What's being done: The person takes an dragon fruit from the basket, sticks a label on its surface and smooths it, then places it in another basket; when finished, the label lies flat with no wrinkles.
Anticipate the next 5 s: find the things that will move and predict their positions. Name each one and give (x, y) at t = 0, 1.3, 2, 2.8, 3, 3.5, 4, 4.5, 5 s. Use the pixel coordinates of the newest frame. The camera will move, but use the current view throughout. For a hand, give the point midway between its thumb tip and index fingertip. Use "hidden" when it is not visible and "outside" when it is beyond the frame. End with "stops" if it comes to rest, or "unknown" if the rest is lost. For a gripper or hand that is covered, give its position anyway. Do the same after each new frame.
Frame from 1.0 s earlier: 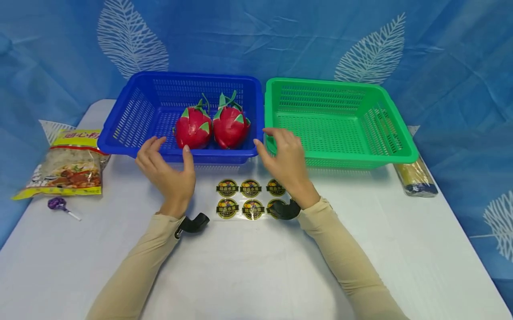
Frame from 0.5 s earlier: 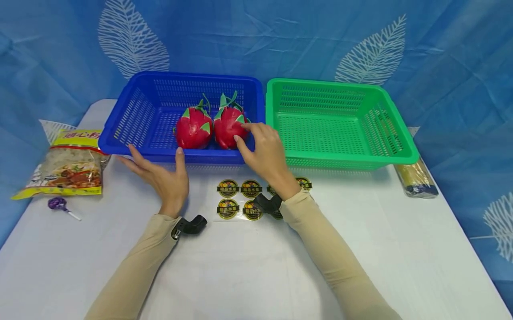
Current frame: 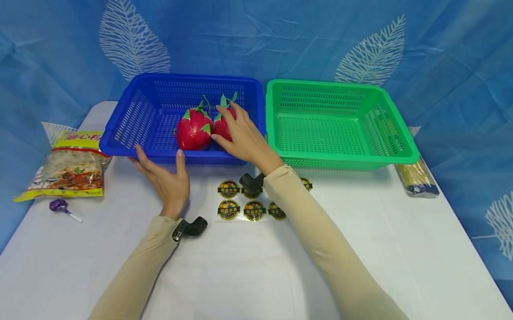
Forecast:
red dragon fruit with green leaves: (225, 125) (227, 128) (228, 127) (229, 119) (230, 115) (233, 114) (245, 144) (259, 206) (265, 254)
right hand: (216, 120) (216, 123) (217, 132) (220, 117) (222, 113) (233, 109) (250, 143) (268, 211) (271, 260)

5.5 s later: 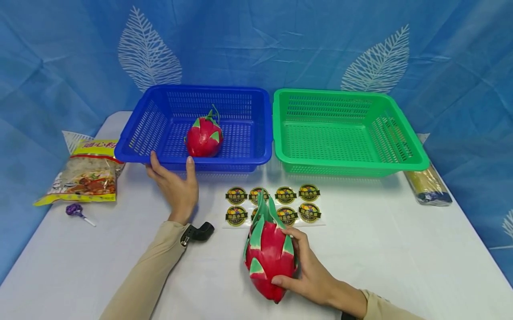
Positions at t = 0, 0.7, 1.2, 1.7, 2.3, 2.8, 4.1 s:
left hand: (170, 154) (181, 167) (239, 194) (248, 207) (248, 207) unknown
right hand: (279, 254) (285, 235) (297, 219) (299, 210) (289, 194) stops

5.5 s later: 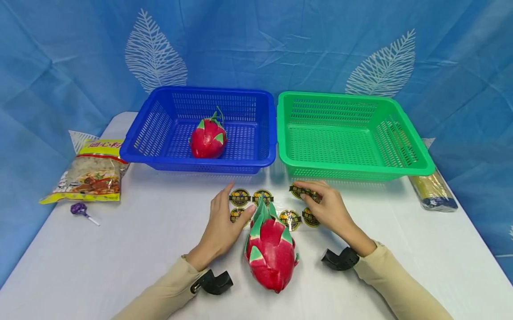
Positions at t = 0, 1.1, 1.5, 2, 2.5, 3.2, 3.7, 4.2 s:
red dragon fruit with green leaves: (272, 254) (273, 257) (273, 256) (269, 238) (264, 222) (260, 213) stops
round black and gold label sticker: (302, 191) (290, 221) (293, 221) (301, 223) (298, 228) (288, 236) (286, 238) (284, 239)
left hand: (244, 195) (271, 232) (271, 231) (268, 219) (258, 207) (252, 202) stops
right hand: (301, 190) (286, 217) (289, 217) (296, 216) (290, 228) (274, 239) (271, 237) (277, 227)

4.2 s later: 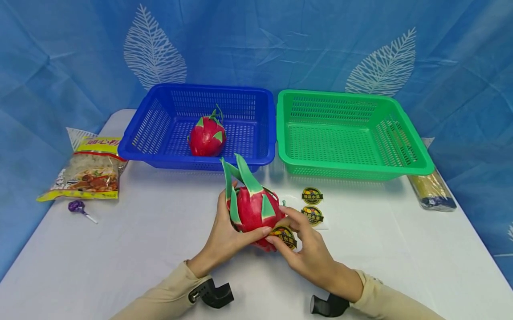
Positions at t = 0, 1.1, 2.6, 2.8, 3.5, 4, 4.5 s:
red dragon fruit with green leaves: (259, 214) (257, 210) (257, 214) (257, 214) (259, 216) (266, 226) (272, 236)
round black and gold label sticker: (283, 237) (279, 221) (278, 221) (278, 221) (279, 226) (284, 242) (282, 262)
left hand: (252, 204) (248, 202) (250, 211) (250, 211) (253, 212) (260, 218) (262, 222)
right hand: (276, 226) (285, 210) (276, 210) (276, 207) (280, 206) (275, 210) (284, 221)

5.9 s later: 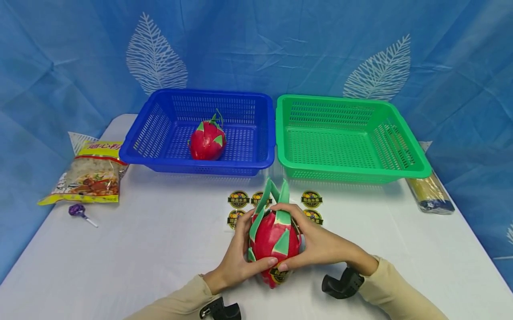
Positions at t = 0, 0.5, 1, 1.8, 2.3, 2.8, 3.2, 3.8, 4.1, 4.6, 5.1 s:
red dragon fruit with green leaves: (274, 242) (285, 239) (317, 224) (333, 118) (315, 123) (307, 143) (305, 145) stops
round black and gold label sticker: (280, 273) (290, 271) (323, 256) (333, 138) (315, 134) (307, 151) (303, 153) (300, 145) stops
left hand: (268, 233) (270, 231) (267, 206) (299, 155) (296, 150) unknown
right hand: (278, 237) (289, 233) (321, 217) (340, 102) (315, 108) (302, 132) (298, 135) (308, 125) (320, 124) (311, 132) (286, 149)

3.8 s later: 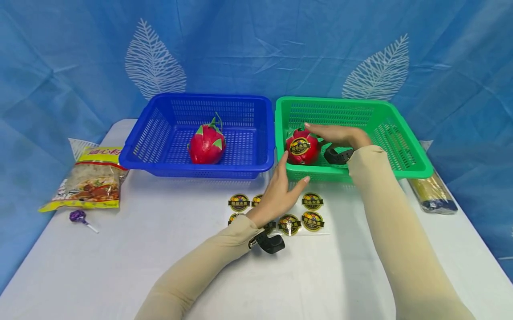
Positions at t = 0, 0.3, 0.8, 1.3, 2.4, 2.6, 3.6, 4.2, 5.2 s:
left hand: (298, 162) (293, 180) (242, 192) (175, 166) (155, 161) stops
right hand: (307, 126) (319, 125) (310, 133) (285, 150) (213, 158) (201, 144) (203, 112) (215, 129) (206, 131)

